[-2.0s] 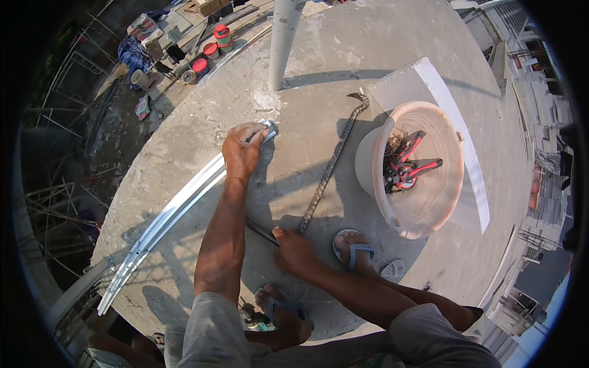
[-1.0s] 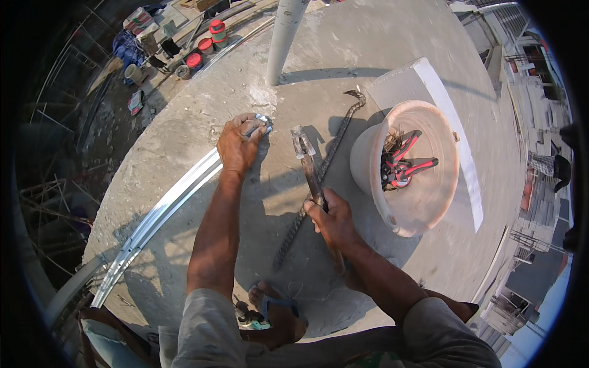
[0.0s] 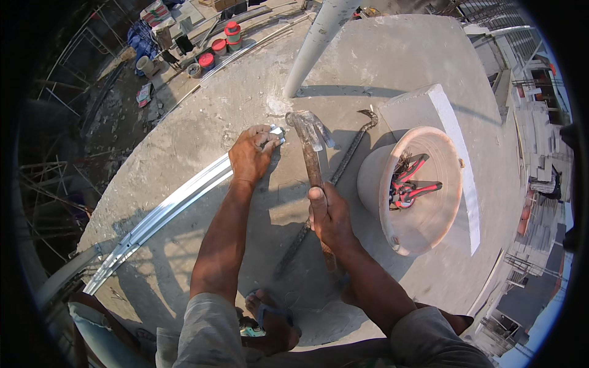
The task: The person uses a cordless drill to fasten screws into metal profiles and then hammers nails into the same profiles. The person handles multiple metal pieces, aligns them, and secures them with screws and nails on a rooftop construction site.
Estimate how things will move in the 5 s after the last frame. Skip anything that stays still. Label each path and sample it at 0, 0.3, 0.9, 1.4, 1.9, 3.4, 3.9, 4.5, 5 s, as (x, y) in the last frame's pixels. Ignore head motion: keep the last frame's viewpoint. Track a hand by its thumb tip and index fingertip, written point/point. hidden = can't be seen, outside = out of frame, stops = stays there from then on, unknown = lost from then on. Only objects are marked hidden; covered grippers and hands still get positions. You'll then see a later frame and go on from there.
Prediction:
claw hammer: (314, 177) (315, 175) (331, 158) (342, 146) (349, 145) (305, 176) (313, 175) (310, 152) (305, 146)
left hand: (276, 144)/(274, 136) (262, 148)/(256, 137) (258, 153)/(249, 146) stops
right hand: (312, 193)/(313, 204) (318, 191)/(315, 200) (335, 187)/(326, 192) (342, 181)/(331, 189) (337, 187)/(325, 195) (304, 184)/(308, 192) (309, 182)/(312, 195) (305, 164)/(308, 172) (304, 165)/(304, 174)

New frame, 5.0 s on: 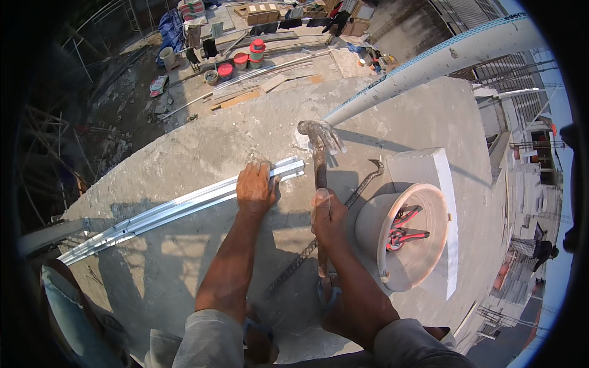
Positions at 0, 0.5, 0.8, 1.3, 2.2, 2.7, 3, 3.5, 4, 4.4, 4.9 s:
claw hammer: (321, 181) (325, 181) (318, 198) (280, 253) stops
long silver metal profile: (175, 208) (175, 210) (173, 208) (150, 203) stops
teal cordless drill: (242, 343) (242, 343) (242, 343) (242, 343) (221, 325) (214, 329) (207, 332) (272, 305) (277, 312) stops
left hand: (277, 178)/(269, 169) (277, 178)/(269, 170) (279, 177)/(271, 168) (203, 198)/(196, 191) (233, 325)/(215, 325) (202, 318)/(193, 315) (170, 301)/(165, 301) (228, 274)/(222, 275) (214, 264)/(200, 255) (238, 246)/(228, 236) (259, 243)/(250, 235)
right hand: (320, 198)/(315, 206) (310, 190)/(311, 202) (312, 214)/(311, 225) (290, 269)/(295, 258) (300, 212)/(299, 201) (400, 223)/(400, 220) (377, 220)/(374, 213) (362, 219)/(360, 214) (364, 215)/(363, 212) (362, 213)/(362, 210) (385, 216)/(386, 212)

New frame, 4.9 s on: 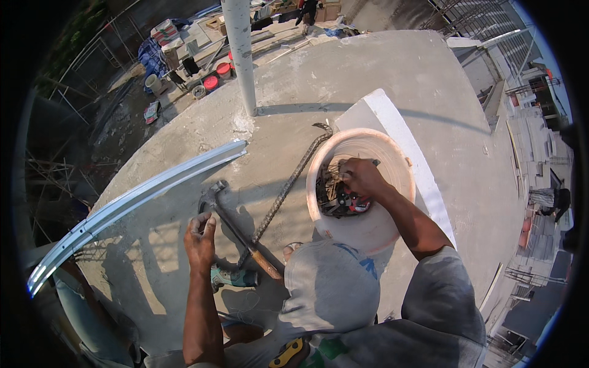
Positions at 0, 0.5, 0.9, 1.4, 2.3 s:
small bunch of nails or screws: (342, 176) (251, 219) (205, 228) (206, 227) (155, 252)
left hand: (213, 219)/(209, 215) (241, 215)/(248, 214) (206, 220)/(208, 223) (209, 219)/(211, 222) (147, 250)/(153, 248)
right hand: (342, 177)/(343, 174) (250, 227)/(254, 217) (333, 174)/(332, 170) (325, 184)/(328, 178) (202, 227)/(199, 223)

